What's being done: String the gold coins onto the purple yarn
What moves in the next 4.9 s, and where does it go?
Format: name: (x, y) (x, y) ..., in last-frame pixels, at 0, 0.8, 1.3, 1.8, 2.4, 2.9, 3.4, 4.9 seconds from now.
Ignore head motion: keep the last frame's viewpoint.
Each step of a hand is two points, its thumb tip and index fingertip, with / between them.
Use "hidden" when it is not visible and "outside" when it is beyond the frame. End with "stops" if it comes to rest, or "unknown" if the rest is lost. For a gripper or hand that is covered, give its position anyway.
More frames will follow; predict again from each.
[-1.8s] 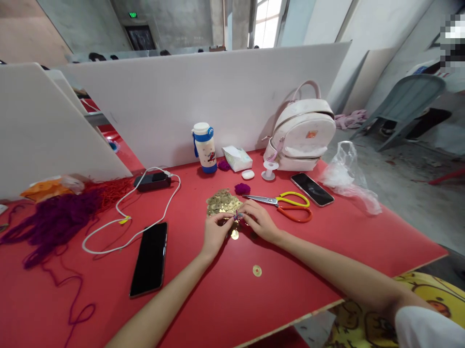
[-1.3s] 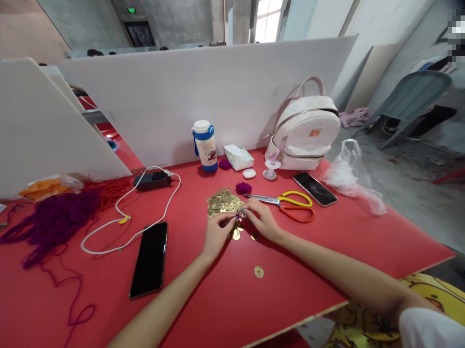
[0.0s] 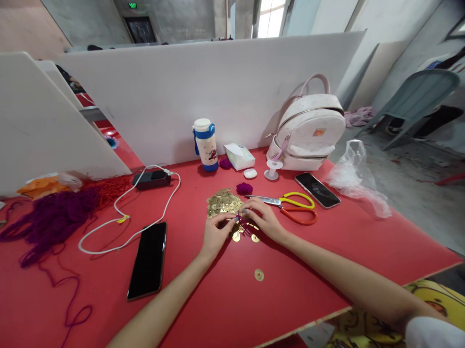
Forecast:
right hand: (246, 210)/(242, 215) (240, 219)/(241, 219) (241, 218)/(241, 218) (243, 214)/(242, 214) (241, 224)/(243, 225) (256, 199)/(253, 188) (237, 224)/(236, 226) (257, 201)/(254, 211)

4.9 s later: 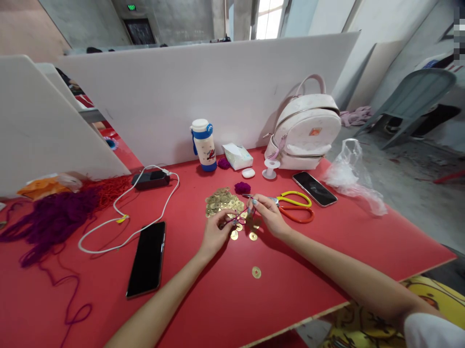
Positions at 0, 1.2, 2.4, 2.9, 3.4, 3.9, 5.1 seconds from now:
left hand: (235, 222)/(238, 216) (230, 217)/(232, 221) (238, 220)/(237, 226) (226, 207)/(226, 210) (229, 214)/(230, 217) (232, 215)/(234, 214) (233, 217)/(237, 218)
right hand: (253, 200)/(251, 210) (240, 214)/(236, 218) (246, 201)/(249, 212) (238, 218)/(232, 216) (230, 224)/(229, 229) (241, 210)/(237, 213) (238, 213)/(238, 215)

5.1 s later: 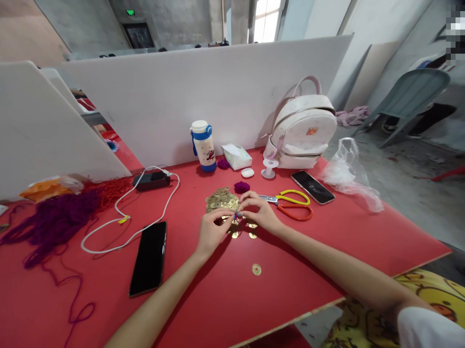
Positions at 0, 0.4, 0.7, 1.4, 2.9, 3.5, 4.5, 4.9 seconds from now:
right hand: (238, 212)/(238, 213) (236, 215)/(238, 216) (237, 213)/(239, 216) (237, 214)/(239, 219) (234, 223)/(231, 217) (250, 201)/(248, 215) (232, 222)/(231, 225) (238, 216)/(236, 222)

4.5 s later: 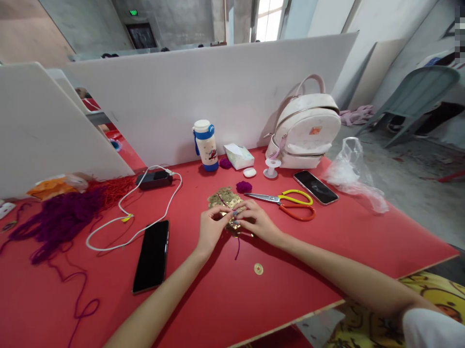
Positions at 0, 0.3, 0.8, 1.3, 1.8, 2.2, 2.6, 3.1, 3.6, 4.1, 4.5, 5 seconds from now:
purple yarn strand with gold coins: (234, 217) (235, 218) (237, 222) (242, 222) (234, 216) (232, 217) (232, 218) (233, 217) (234, 217) (231, 216) (232, 218) (235, 220)
left hand: (234, 212)/(233, 213) (234, 215)/(233, 220) (236, 217)/(236, 219) (241, 221)/(241, 224) (234, 208)/(232, 212) (233, 209)/(231, 211) (232, 210)/(232, 212) (234, 210)/(232, 213) (234, 212)/(233, 214) (230, 209)/(230, 211) (231, 212)/(232, 213) (233, 216)/(236, 215)

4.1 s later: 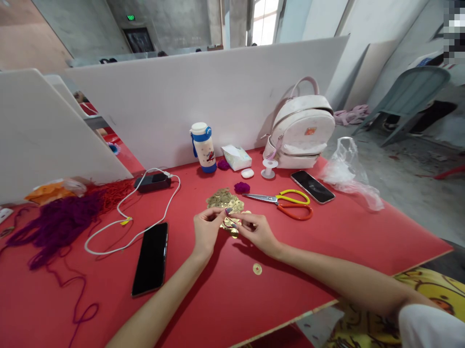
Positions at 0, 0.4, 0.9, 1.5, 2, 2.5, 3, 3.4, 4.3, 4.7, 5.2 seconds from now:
purple yarn strand with gold coins: (230, 217) (230, 219) (233, 221) (236, 220) (236, 222) (240, 222) (239, 220) (236, 217) stops
left hand: (228, 210)/(228, 212) (229, 213)/(230, 214) (231, 217)/(234, 216) (232, 217)/(235, 216) (233, 218)/(235, 219) (236, 219)/(239, 219) (236, 218)/(238, 218) (233, 217)/(235, 215) stops
right hand: (235, 225)/(228, 216) (231, 229)/(228, 228) (236, 223)/(233, 228) (241, 210)/(239, 215) (238, 223)/(235, 229) (242, 206)/(243, 212) (242, 208)/(242, 215) (240, 209)/(238, 212) (237, 216)/(236, 217) (237, 215)/(238, 215) (236, 215)/(239, 216)

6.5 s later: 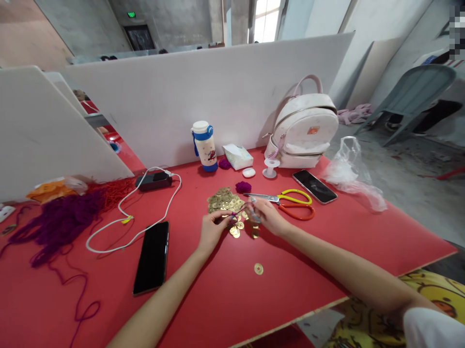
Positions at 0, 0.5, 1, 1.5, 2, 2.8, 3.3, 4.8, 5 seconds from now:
purple yarn strand with gold coins: (235, 216) (233, 218) (243, 223) (235, 215) (234, 218) (234, 216) (238, 218) (232, 217) (231, 217)
left hand: (231, 216)/(233, 214) (231, 215)/(232, 212) (242, 223)/(244, 222) (232, 217)/(232, 215) (232, 216)/(231, 208) (233, 213)/(232, 214) (235, 218)/(236, 220) (230, 207)/(228, 209) (231, 210)/(230, 211)
right hand: (250, 198)/(253, 211) (236, 220)/(236, 220) (231, 230)/(229, 225) (241, 216)/(235, 211) (259, 195)/(256, 211) (235, 224)/(234, 223) (243, 216)/(239, 223) (245, 218)/(237, 214) (238, 230)/(228, 223)

